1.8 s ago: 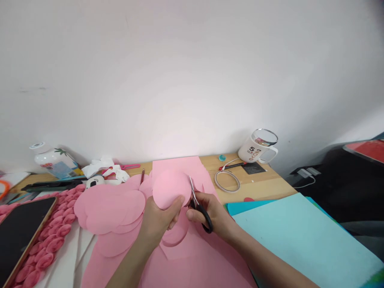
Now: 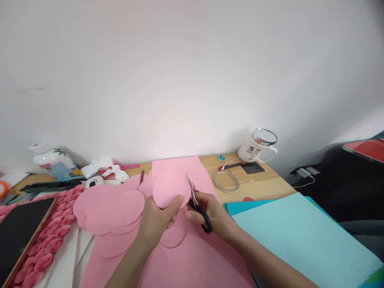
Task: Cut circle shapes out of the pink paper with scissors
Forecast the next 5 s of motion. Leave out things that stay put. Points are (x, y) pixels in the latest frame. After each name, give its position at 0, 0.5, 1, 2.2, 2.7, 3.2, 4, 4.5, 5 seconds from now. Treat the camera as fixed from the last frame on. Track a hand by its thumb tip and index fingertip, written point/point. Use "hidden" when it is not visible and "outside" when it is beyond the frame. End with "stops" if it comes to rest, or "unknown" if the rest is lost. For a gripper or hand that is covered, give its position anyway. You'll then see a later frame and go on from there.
black-handled scissors: (196, 206) (197, 207) (197, 206) (197, 206) (197, 205) (198, 205) (201, 200) (202, 197) (212, 190)
pink paper circle: (171, 189) (171, 189) (171, 187) (170, 185) (170, 185) (171, 185) (171, 185) (166, 182) (120, 194)
left hand: (183, 198)/(170, 217) (183, 199)/(170, 218) (181, 197)/(166, 216) (179, 194)/(164, 215) (179, 194)/(164, 216) (179, 194)/(162, 213) (180, 194)/(171, 218) (180, 193)/(181, 207) (141, 182)/(140, 183)
right hand: (184, 219)/(191, 211) (185, 219)/(189, 212) (184, 215)/(189, 213) (184, 214)/(192, 216) (183, 214)/(188, 211) (184, 210)/(190, 211) (189, 199)/(194, 206) (189, 194)/(193, 201) (199, 184)/(202, 186)

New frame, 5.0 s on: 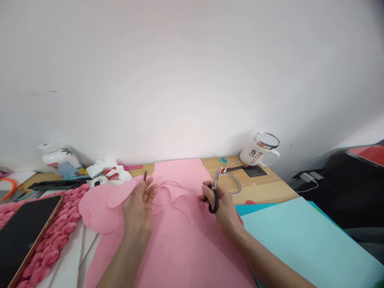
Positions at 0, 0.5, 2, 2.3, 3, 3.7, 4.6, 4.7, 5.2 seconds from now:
black-handled scissors: (214, 192) (220, 188) (230, 187) (231, 186) (209, 200) (196, 216) (197, 214) (198, 213) (201, 211)
pink sheet with traced circles: (180, 174) (180, 174) (195, 183) (195, 185) (152, 189) (132, 207) (144, 202) (145, 203) (148, 204)
left hand: (145, 182)/(144, 183) (173, 205)/(184, 201) (187, 197)/(184, 193) (189, 198)/(193, 215) (175, 189)/(176, 187) (176, 194)/(175, 199) (180, 196)/(182, 208) (184, 199)/(183, 204) (184, 202)/(175, 195)
right hand: (202, 186)/(204, 188) (211, 180)/(212, 180) (221, 177)/(222, 179) (222, 176)/(216, 182) (202, 202)/(194, 195) (188, 232)/(180, 217) (183, 217)/(188, 209) (185, 220)/(193, 211) (185, 218)/(197, 212)

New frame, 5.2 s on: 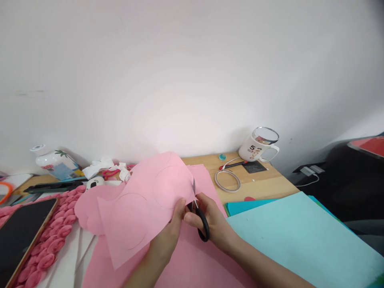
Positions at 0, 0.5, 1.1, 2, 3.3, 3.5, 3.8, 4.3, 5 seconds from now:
pink sheet with traced circles: (145, 204) (144, 206) (142, 210) (143, 208) (147, 195) (147, 195) (148, 193) stops
left hand: (181, 202)/(172, 194) (178, 202)/(176, 201) (179, 202)/(172, 197) (183, 201)/(183, 216) (184, 196)/(186, 217) (184, 195)/(188, 217) (186, 196)/(191, 220) (183, 195)/(187, 209) (183, 195)/(186, 202)
right hand: (181, 219)/(193, 212) (180, 219)/(195, 212) (183, 217)/(194, 212) (183, 215)/(192, 213) (183, 212)/(190, 207) (184, 214)/(192, 209) (184, 214)/(191, 209) (184, 211)/(190, 210) (186, 211)/(187, 197)

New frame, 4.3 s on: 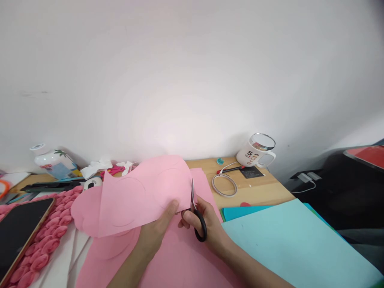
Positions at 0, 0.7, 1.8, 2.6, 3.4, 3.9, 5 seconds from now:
pink sheet with traced circles: (145, 194) (146, 194) (155, 190) (150, 192) stops
left hand: (179, 199)/(183, 214) (180, 199)/(182, 206) (180, 199)/(181, 213) (182, 203)/(182, 221) (182, 202)/(183, 200) (182, 204)/(186, 213) (182, 204)/(186, 212)
right hand: (180, 215)/(186, 214) (182, 215)/(184, 201) (181, 216)/(184, 213) (180, 217)/(184, 205) stops

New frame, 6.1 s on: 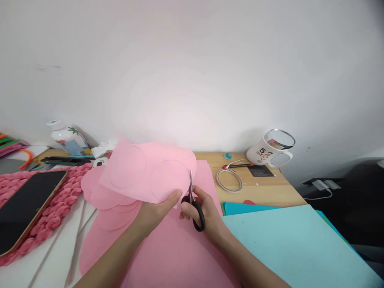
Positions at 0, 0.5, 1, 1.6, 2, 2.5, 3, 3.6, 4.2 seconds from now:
pink sheet with traced circles: (149, 172) (155, 173) (153, 169) (152, 168) (153, 166) (153, 165) (156, 164) stops
left hand: (183, 191)/(185, 209) (181, 191)/(182, 198) (181, 192)/(181, 191) (180, 194)/(174, 203) (177, 192)/(170, 199) (178, 187)/(172, 200) (181, 192)/(172, 206) (178, 191)/(170, 203) (177, 190)/(168, 203)
right hand: (178, 207)/(185, 198) (176, 207)/(183, 191) stops

